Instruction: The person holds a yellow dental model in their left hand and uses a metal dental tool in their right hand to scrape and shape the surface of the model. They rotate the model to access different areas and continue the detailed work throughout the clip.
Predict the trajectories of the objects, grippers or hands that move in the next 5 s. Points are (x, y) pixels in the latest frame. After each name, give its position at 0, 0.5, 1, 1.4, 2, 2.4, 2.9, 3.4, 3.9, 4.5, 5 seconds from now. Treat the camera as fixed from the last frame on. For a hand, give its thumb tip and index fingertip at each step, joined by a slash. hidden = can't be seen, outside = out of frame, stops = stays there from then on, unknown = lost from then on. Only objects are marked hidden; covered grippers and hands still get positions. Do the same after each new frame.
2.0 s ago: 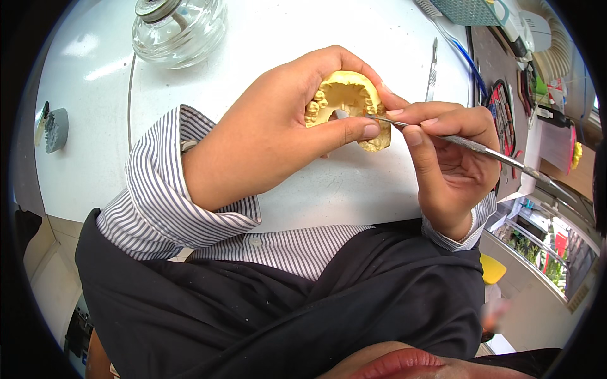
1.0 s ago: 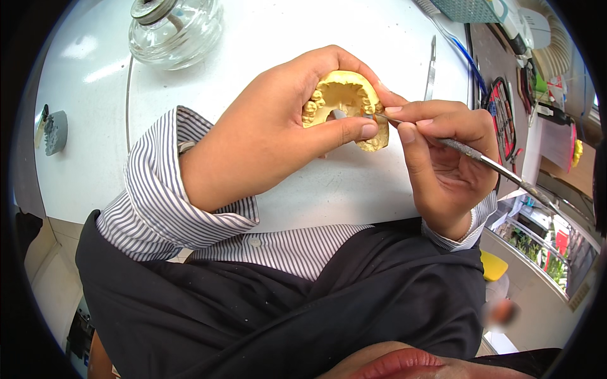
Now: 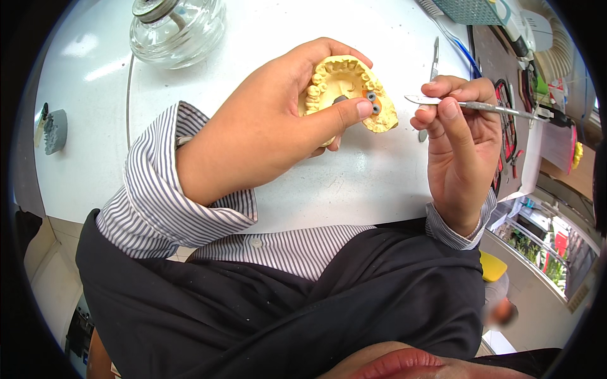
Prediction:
double-ended metal dental carver: (482, 106) (469, 154) (468, 153) (478, 145) (480, 143) (479, 146) (478, 148) (479, 149) (476, 149) (472, 151) (479, 142)
right hand: (450, 106)/(456, 95) (411, 124)/(435, 116) (410, 122)/(433, 117) (410, 124)/(433, 120) (412, 123)/(434, 119) (411, 124)/(433, 120) (412, 125)/(434, 121) (413, 126)/(434, 121) (415, 126)/(435, 121) (412, 127)/(433, 124) (415, 121)/(434, 119)

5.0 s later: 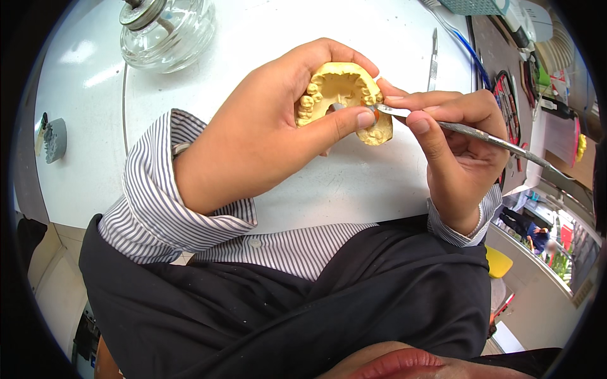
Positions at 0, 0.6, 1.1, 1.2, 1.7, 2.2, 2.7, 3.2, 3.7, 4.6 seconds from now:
double-ended metal dental carver: (484, 136) (485, 135) (484, 136) (482, 138) (481, 135) (475, 148) (470, 158) (470, 167) (472, 155) (463, 173)
left hand: (373, 119)/(372, 75) (375, 122)/(374, 76) (374, 120)/(375, 74) (374, 120)/(373, 74) (371, 118)/(372, 72) (380, 115)/(375, 70) (378, 108)/(374, 73) (375, 106)/(376, 71) (376, 103)/(371, 70) (369, 92)/(369, 73)
right hand: (416, 116)/(435, 113) (418, 115)/(436, 113) (417, 119)/(438, 114) (417, 120)/(437, 114) (416, 116)/(434, 114) (420, 121)/(445, 116) (412, 132)/(440, 123) (407, 139)/(439, 125) (414, 130)/(441, 118) (405, 137)/(436, 130)

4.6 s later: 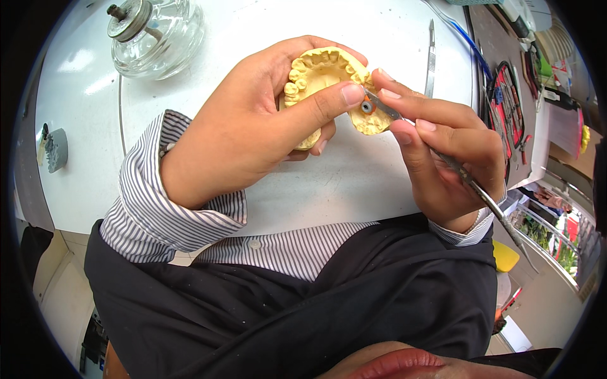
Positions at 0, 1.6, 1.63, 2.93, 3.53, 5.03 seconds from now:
yellow dental model: (332, 87) (330, 90) (330, 90) (329, 84) (324, 86) (309, 85)
double-ended metal dental carver: (460, 170) (458, 104) (458, 104) (450, 94) (447, 96) (467, 163)
left hand: (357, 88)/(360, 68) (362, 115)/(358, 67) (362, 115)/(358, 68) (359, 106)/(354, 65) (356, 110)/(354, 68) (349, 127)/(331, 59)
right hand: (398, 133)/(430, 124) (403, 98)/(417, 95) (403, 98)/(417, 95) (405, 89)/(417, 89) (401, 90)/(412, 90) (405, 137)/(421, 124)

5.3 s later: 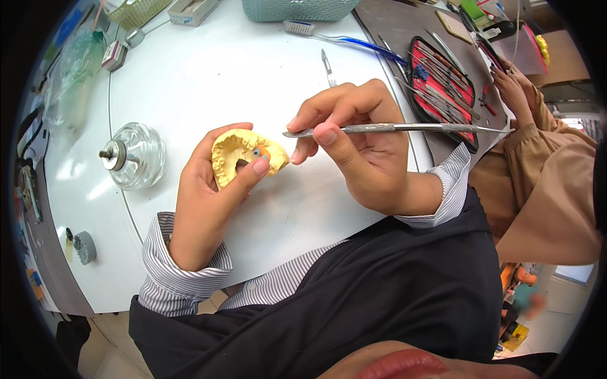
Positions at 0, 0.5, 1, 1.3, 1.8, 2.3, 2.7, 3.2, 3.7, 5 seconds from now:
yellow dental model: (245, 156) (240, 156) (247, 153) (249, 155) (247, 148) (265, 139) (264, 144) (256, 152) (251, 154) (257, 156)
double-ended metal dental carver: (394, 127) (398, 109) (409, 96) (388, 83) (373, 77) (386, 78) (401, 83) (379, 108) (371, 127) (373, 142)
left hand: (267, 162)/(251, 131) (255, 153)/(248, 131) (262, 154)/(254, 132) (270, 161)/(250, 130) (266, 160)/(250, 126) (267, 151)/(261, 117) (286, 165)/(274, 111) (284, 164)/(271, 118) (283, 161)/(268, 126) (286, 163)/(270, 124)
right hand: (323, 133)/(333, 119) (307, 120)/(314, 114) (331, 98)/(333, 96) (315, 95)/(321, 89) (313, 94)/(322, 86) (318, 92)/(329, 86) (336, 89)/(346, 81) (313, 142)/(317, 124) (308, 154)/(303, 137) (306, 157)/(298, 150)

